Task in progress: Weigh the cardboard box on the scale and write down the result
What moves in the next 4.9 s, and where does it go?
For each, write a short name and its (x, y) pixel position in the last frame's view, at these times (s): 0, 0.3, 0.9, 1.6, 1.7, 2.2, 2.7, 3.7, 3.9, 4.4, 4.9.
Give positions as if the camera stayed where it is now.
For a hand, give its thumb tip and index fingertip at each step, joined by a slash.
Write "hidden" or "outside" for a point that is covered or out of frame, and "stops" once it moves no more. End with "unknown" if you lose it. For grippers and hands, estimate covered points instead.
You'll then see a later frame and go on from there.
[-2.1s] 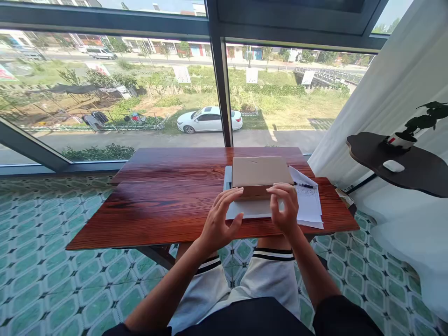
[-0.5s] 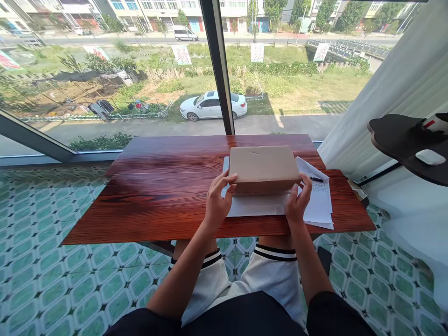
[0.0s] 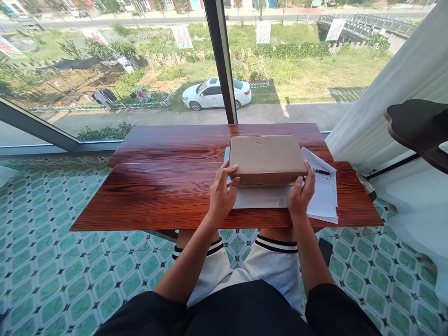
brown cardboard box: (267, 160) (267, 159) (264, 159) (186, 164) (167, 168) (158, 175) (161, 176) (202, 176) stops
left hand: (237, 178)/(236, 169) (240, 179)/(236, 169) (236, 180)/(233, 171) (143, 186)/(146, 180) (123, 192)/(128, 186) (117, 197)/(122, 192) (123, 198)/(123, 191) (145, 190)/(125, 171) (183, 195)/(167, 172) (282, 226)/(313, 239) (325, 234)/(348, 237)
right hand: (301, 178)/(304, 161) (305, 173)/(298, 165) (302, 169)/(299, 164) (221, 171)/(225, 165) (202, 174)/(209, 168) (186, 179)/(196, 173) (187, 182)/(196, 175) (199, 187)/(203, 171) (228, 179)/(226, 164) (314, 159)/(307, 148) (332, 170)/(330, 165)

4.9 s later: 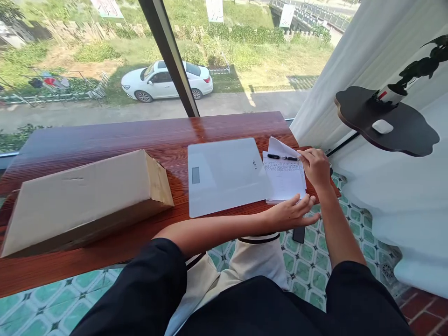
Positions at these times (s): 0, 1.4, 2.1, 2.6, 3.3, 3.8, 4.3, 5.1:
black pen: (283, 158) (320, 143) (320, 165) stops
left hand: (300, 216)/(318, 214) (299, 209)/(307, 199) (299, 209)/(303, 203) stops
right hand: (299, 156)/(297, 151) (310, 157)/(312, 157) (300, 161)/(304, 167) stops

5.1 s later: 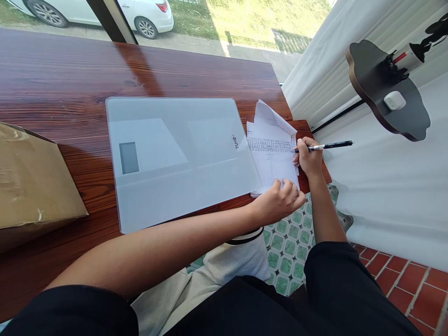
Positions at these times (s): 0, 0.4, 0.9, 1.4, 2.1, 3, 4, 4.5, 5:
black pen: (325, 147) (326, 153) (312, 152) (313, 151) (313, 153) (308, 152) (295, 153) stops
left hand: (289, 200)/(296, 193) (290, 200)/(296, 193) (289, 200)/(297, 193) (288, 200)/(298, 193) (290, 217)/(301, 220) (245, 238)/(254, 240) (241, 246)/(251, 253) (106, 293)/(118, 308) unknown
right hand: (297, 139)/(297, 152) (307, 135)/(304, 145) (306, 134)/(302, 137) (305, 135)/(306, 137) (303, 134)/(299, 139) (301, 136)/(299, 139) (302, 143)/(295, 128) (301, 142)/(296, 127) unknown

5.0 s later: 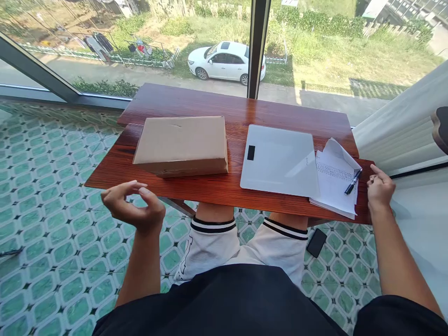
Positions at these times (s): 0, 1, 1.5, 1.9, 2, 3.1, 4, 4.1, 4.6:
brown cardboard box: (183, 145) (182, 144) (181, 144) (177, 140) (176, 139) (242, 129) (291, 136) (293, 137) (293, 143)
left hand: (146, 189)/(137, 183) (141, 151)/(151, 148) (141, 153)/(152, 158) (133, 146)/(145, 153) (131, 145)/(143, 154) (203, 133)/(207, 128) (260, 138)/(254, 130) (260, 140)/(260, 139) (260, 147)/(264, 145)

